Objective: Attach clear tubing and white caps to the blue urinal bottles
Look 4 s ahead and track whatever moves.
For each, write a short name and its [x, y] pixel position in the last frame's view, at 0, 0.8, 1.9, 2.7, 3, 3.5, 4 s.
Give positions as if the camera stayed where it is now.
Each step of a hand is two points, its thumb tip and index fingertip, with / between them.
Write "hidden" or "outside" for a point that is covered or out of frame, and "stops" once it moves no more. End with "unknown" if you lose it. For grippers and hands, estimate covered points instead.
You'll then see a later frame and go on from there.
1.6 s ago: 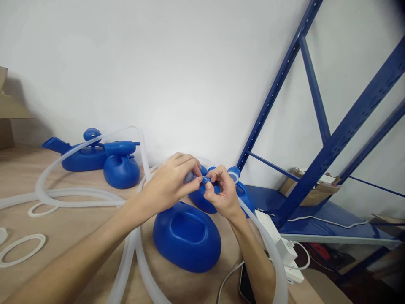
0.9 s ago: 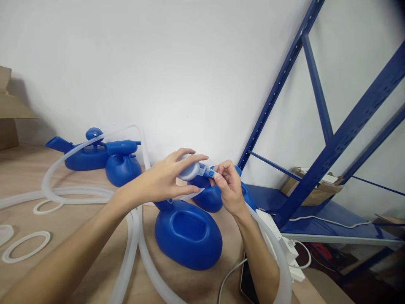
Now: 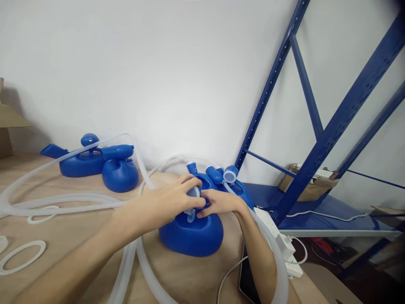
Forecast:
blue urinal bottle: [191, 232] hidden [178, 205] [172, 189] stops
blue funnel receiver: [200, 185] hidden [178, 171] [176, 163] stops
white cap with tether ring: [194, 194] hidden [167, 175] [163, 165] stops
clear tubing: [25, 177] hidden [200, 80] [195, 81] stops
blue urinal bottle: [120, 176] [120, 176] [120, 176] [116, 175] [126, 186] [97, 220] [103, 221]
blue funnel receiver: [118, 152] [118, 152] [118, 152] [113, 151] [126, 157] [100, 178] [108, 179]
left hand: [181, 200]/[199, 210] [162, 154]/[175, 132] [184, 202]/[171, 181] [133, 172]/[125, 168] [146, 189]/[143, 175] [104, 209]/[105, 209] [55, 242]/[74, 223]

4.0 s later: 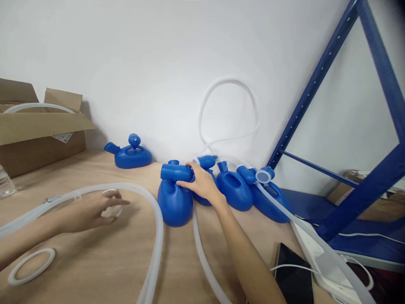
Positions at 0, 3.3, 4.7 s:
large white ring: [32, 266] [171, 179] [175, 182]
white ring: [111, 213] [89, 211] [148, 172]
left hand: [118, 216]/[128, 204] [84, 210]/[98, 202] [154, 168]/[157, 172]
right hand: [177, 182]/[183, 165] [179, 189]/[181, 164] [179, 195]/[180, 167]

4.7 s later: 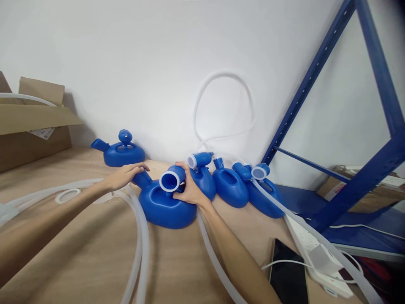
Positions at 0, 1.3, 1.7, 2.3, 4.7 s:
blue urinal bottle: [167, 206] [168, 206] [166, 206] [168, 204] [180, 213]
blue funnel receiver: [173, 178] [174, 179] [171, 178] [172, 176] [186, 181]
clear tubing: [140, 228] [140, 228] hidden hidden [160, 191]
clear tubing: [146, 230] [146, 230] hidden hidden [77, 167]
large white ring: [169, 181] [170, 183] [165, 183] [166, 179] [178, 184]
right hand: [173, 195]/[174, 165] [164, 197]/[175, 164] [163, 194]/[173, 164] [164, 190]/[175, 162] [177, 194]/[191, 169]

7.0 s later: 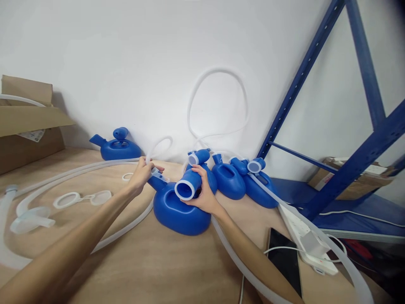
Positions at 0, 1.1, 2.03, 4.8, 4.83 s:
left hand: [156, 165]/[153, 161] [170, 177]/[169, 169] [170, 181]/[166, 184] unknown

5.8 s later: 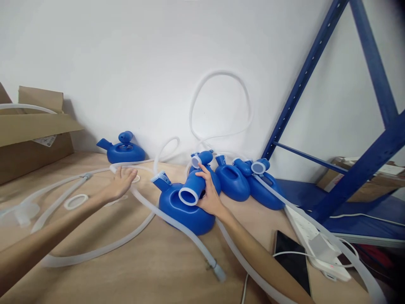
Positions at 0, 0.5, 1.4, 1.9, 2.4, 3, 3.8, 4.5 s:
blue funnel receiver: [193, 187] [196, 186] [223, 166] [216, 161] [219, 172] [219, 181] [229, 164] [222, 167]
clear tubing: [111, 248] [108, 247] [116, 242] [118, 240] [124, 237] [127, 233] [131, 232] [95, 214]
large white ring: [188, 197] [195, 195] [244, 164] [244, 166] [244, 169] [250, 181] [260, 167] [250, 169]
left hand: [137, 175]/[133, 171] [180, 260]/[189, 230] [179, 168]/[186, 159] [183, 167]/[181, 166] [185, 172]/[182, 173] [194, 179]/[180, 193] [189, 161]/[194, 173] [188, 164]/[183, 181]
right hand: [186, 198]/[194, 174] [187, 200]/[198, 172] [231, 172]/[218, 157] [217, 173]/[224, 147] [221, 172]/[230, 159] [221, 191]/[232, 173] [232, 166]/[245, 155] [223, 173]/[238, 161]

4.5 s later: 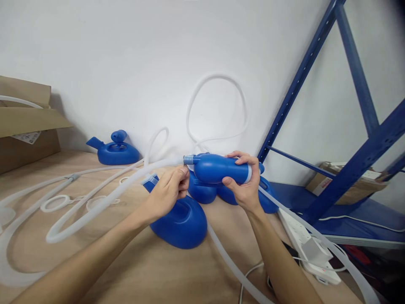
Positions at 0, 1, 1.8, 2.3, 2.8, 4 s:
blue funnel receiver: [220, 170] [215, 167] [226, 157] [244, 152] [213, 163] [182, 173]
clear tubing: [82, 221] [115, 245] [97, 254] [104, 253] [103, 251] [116, 240]
large white ring: [249, 173] [241, 174] [246, 162] [267, 155] [231, 164] [191, 167]
white cap with tether ring: [97, 203] [97, 203] [93, 205] [88, 187] [132, 142] [199, 179]
left hand: [186, 166]/[180, 184] [185, 169]/[182, 178] [113, 201]/[107, 192] [108, 177]/[102, 180] [165, 149]/[153, 150] [190, 186]/[192, 146]
right hand: [222, 176]/[236, 164] [216, 177]/[226, 166] [221, 165]/[254, 149] [248, 152]/[264, 145] [212, 170]/[228, 147] [195, 198]/[195, 160]

